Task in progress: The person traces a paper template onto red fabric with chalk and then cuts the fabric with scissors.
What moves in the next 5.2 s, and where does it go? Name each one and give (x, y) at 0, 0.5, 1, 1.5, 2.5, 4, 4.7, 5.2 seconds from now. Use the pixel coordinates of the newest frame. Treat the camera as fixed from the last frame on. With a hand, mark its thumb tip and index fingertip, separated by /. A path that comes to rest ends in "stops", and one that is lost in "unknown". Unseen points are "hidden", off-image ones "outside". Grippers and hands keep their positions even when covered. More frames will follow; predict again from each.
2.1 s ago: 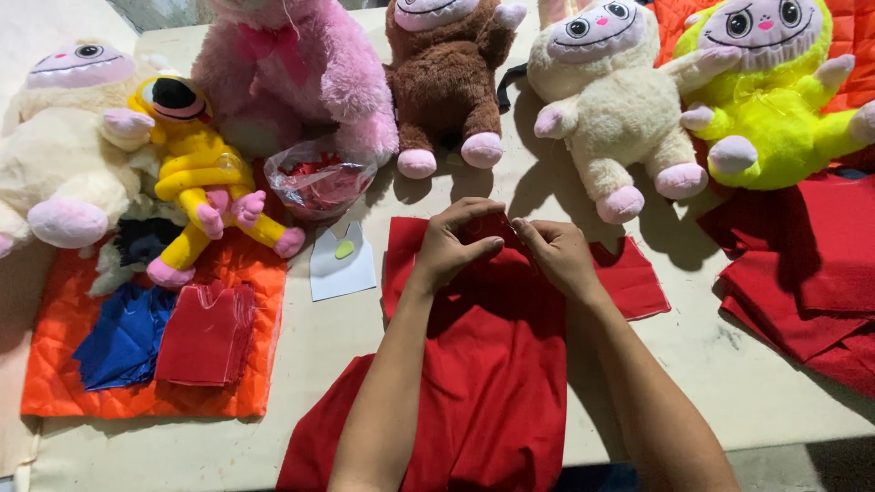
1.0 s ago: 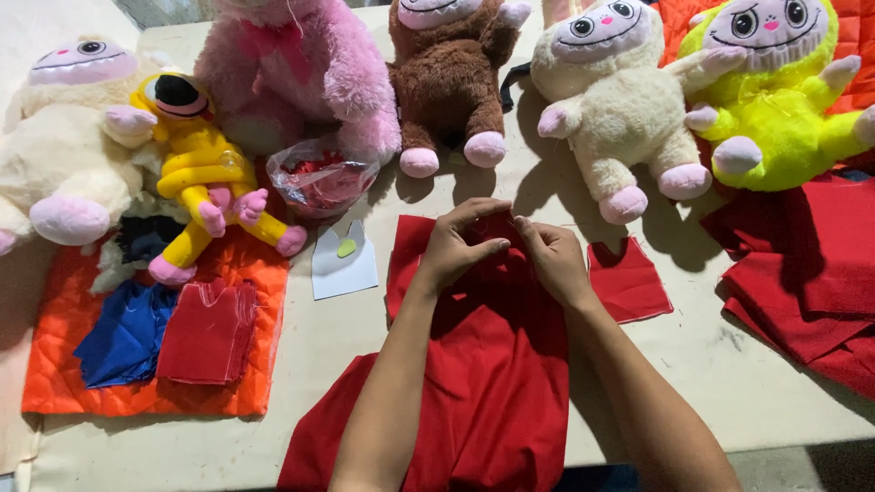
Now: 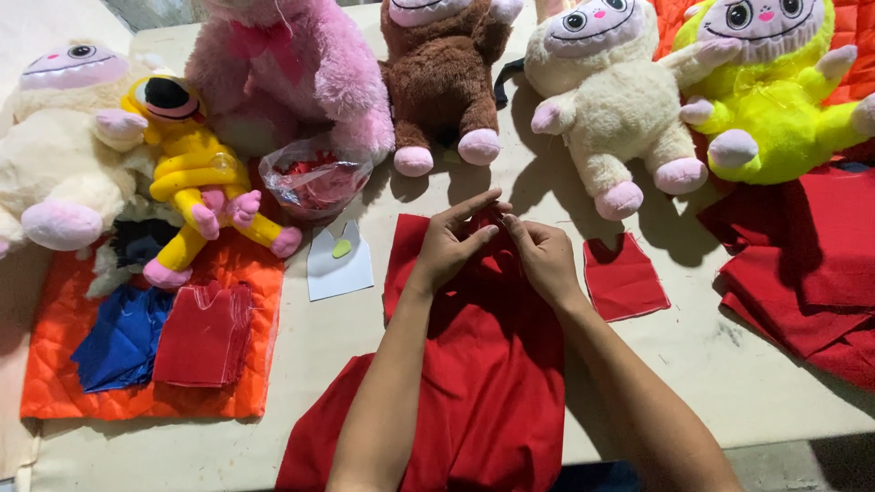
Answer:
black thread snips: (502, 216) (498, 219) (503, 222) (506, 221) (531, 211) (526, 197) (526, 198) (537, 186)
left hand: (499, 229)/(499, 188) (496, 228)/(498, 185) (489, 220)/(478, 182) (492, 222)/(479, 184) (480, 233)/(484, 206) (341, 166)/(346, 160) (444, 231)/(430, 221) (435, 212)/(435, 212)
right hand: (510, 218)/(505, 246) (507, 216)/(505, 249) (510, 219)/(508, 246) (509, 217)/(503, 246) (528, 204)/(527, 223) (510, 198)/(520, 217) (513, 219)/(516, 214) (512, 207)/(515, 196)

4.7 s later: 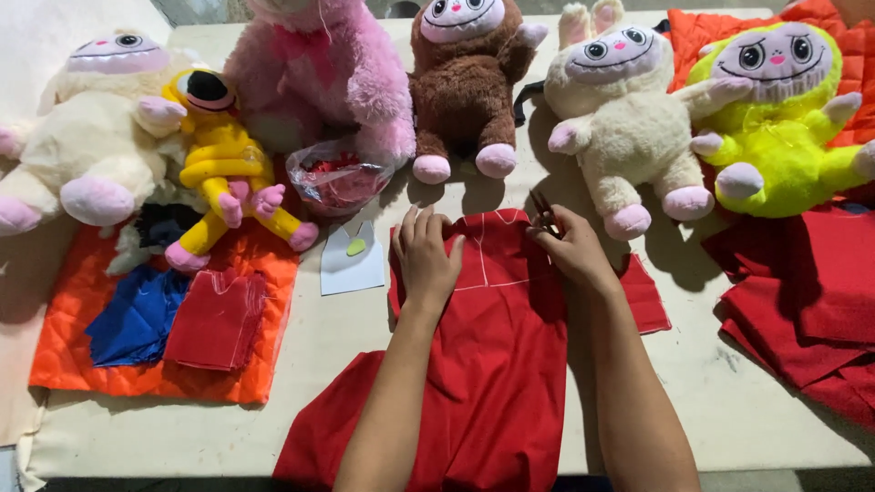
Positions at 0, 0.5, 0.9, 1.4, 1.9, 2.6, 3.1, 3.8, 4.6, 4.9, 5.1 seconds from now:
black thread snips: (544, 215) (557, 204) (553, 203) (561, 200) (568, 199) (584, 209) (571, 210) (541, 219) (514, 221) (505, 219) (514, 215)
left hand: (463, 239)/(450, 229) (458, 220)/(458, 220) (453, 213)/(451, 214) (415, 203)/(411, 211) (375, 202)/(377, 210) (308, 218)/(309, 219) (325, 151)/(334, 158) (464, 243)/(453, 242) (470, 227)/(463, 193) (479, 229)/(475, 186) (480, 233)/(473, 187)
right hand: (530, 233)/(533, 229) (532, 221)/(534, 211) (529, 220)/(531, 217) (534, 217)/(537, 218) (545, 217)/(547, 216) (561, 229)/(566, 228) (551, 231)/(556, 233) (525, 220)/(533, 210) (520, 221)/(516, 225) (512, 218)/(510, 228) (521, 212)/(519, 234)

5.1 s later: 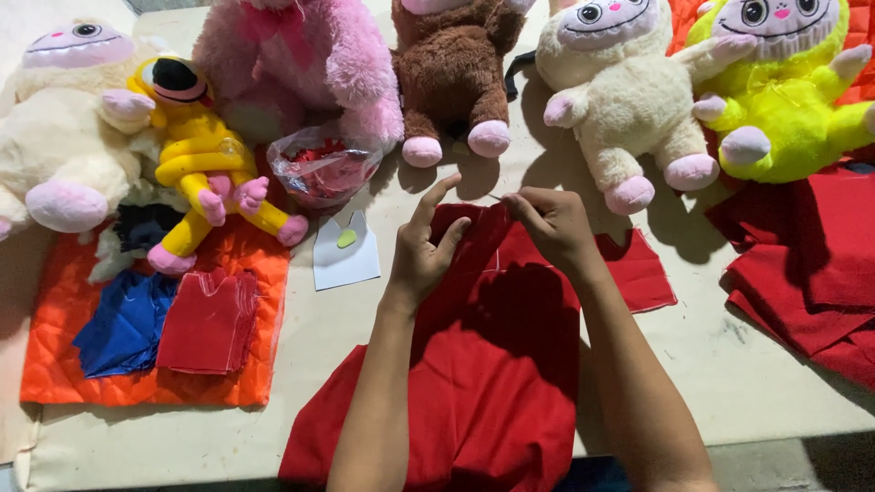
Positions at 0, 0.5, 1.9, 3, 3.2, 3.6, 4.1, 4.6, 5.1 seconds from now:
black thread snips: (503, 198) (495, 216) (491, 218) (495, 224) (491, 225) (492, 222) (494, 216) (530, 196) (580, 183)
left hand: (467, 220)/(457, 172) (479, 231)/(467, 171) (478, 243)/(469, 182) (481, 244)/(472, 181) (481, 244)/(470, 182) (480, 237)/(467, 173) (483, 239)/(467, 175) (443, 211)/(421, 161) (411, 196)/(414, 192)
right hand: (511, 195)/(510, 218) (504, 213)/(504, 230) (502, 216)/(510, 244) (495, 215)/(504, 246) (493, 215)/(501, 246) (494, 213)/(495, 244) (506, 210)/(497, 230) (525, 224)/(520, 184) (554, 209)/(555, 197)

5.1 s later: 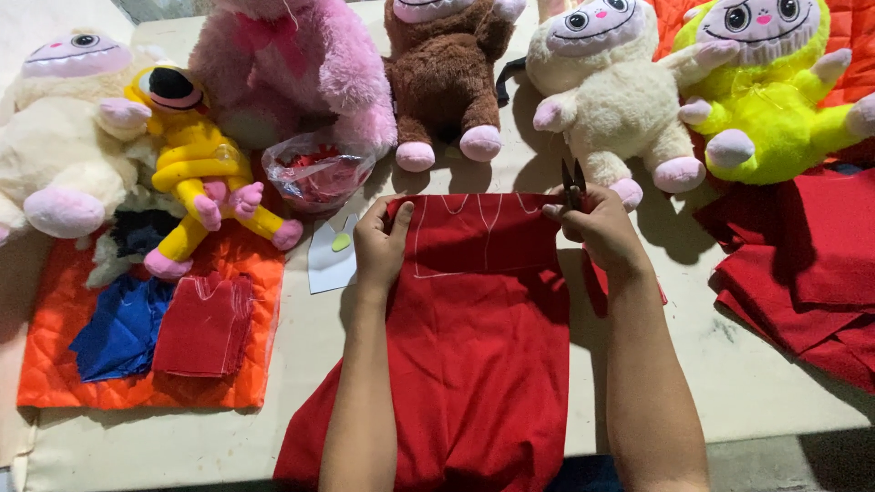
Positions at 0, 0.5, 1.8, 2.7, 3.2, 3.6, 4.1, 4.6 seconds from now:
large chalk-marked red fabric: (462, 353) (462, 354) (464, 363) (450, 370) (421, 330) (364, 266) (342, 284) (363, 277)
black thread snips: (573, 186) (571, 183) (531, 187) (536, 192) (640, 175) (573, 238) (580, 223) (596, 221)
left hand: (407, 200)/(410, 196) (399, 200)/(407, 209) (524, 236)/(486, 167) (532, 220)/(512, 189) (455, 333)/(462, 319) (371, 293)/(363, 266) (470, 226)/(483, 237) (493, 228)/(488, 249)
right hand: (547, 212)/(548, 200) (545, 201)/(546, 194) (513, 201)/(515, 195) (513, 214)/(520, 214) (605, 168)/(615, 183) (530, 236)/(545, 270) (545, 220)/(557, 250) (558, 212)/(567, 243)

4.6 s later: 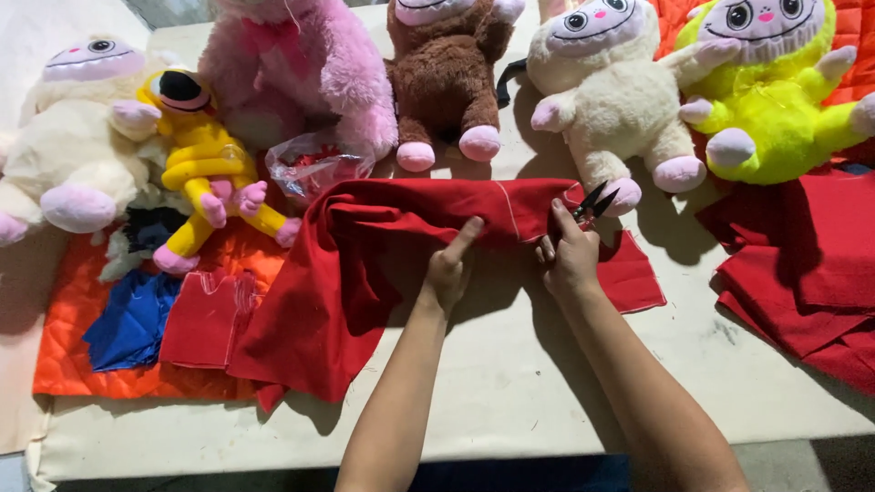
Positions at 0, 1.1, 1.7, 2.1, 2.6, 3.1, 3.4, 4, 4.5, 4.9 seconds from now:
black thread snips: (591, 206) (499, 252) (500, 249) (500, 246) (501, 247) (498, 247) (502, 246) (503, 243) (503, 240) (503, 235)
left hand: (486, 210)/(484, 234) (505, 238)/(485, 226) (496, 225)/(474, 202) (499, 218)/(477, 202) (503, 219)/(491, 222) (509, 214)/(496, 221) (505, 219)/(492, 228) (508, 212)/(493, 222) (515, 215)/(491, 223) (520, 221)/(496, 226)
right hand: (554, 198)/(562, 228) (500, 237)/(486, 263) (498, 234)/(492, 265) (499, 236)/(495, 266) (501, 235)/(498, 266) (498, 235)/(495, 266) (501, 232)/(491, 258) (505, 233)/(493, 252) (505, 230)/(495, 252) (505, 226)/(496, 248)

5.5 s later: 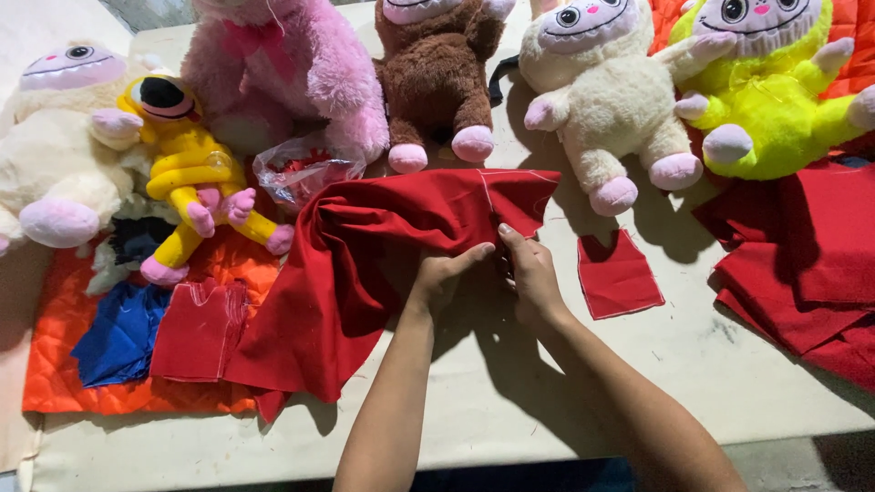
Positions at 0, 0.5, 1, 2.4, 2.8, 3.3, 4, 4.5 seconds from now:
black thread snips: (499, 236) (501, 240) (506, 230) (507, 227) (512, 225) (513, 222) (518, 220) (496, 224)
left hand: (514, 242)/(490, 232) (510, 246)/(490, 242) (517, 255)/(494, 242) (516, 259)/(494, 243) (519, 271)/(499, 250) (525, 269)/(508, 253) (474, 233)/(497, 248) (465, 244)/(448, 209)
right hand: (499, 227)/(501, 255) (500, 230)/(490, 251) (502, 222)/(498, 243) (507, 219)/(504, 245) (515, 217)/(510, 241) (513, 211)/(501, 231) (516, 204)/(499, 224) (504, 225)/(501, 254)

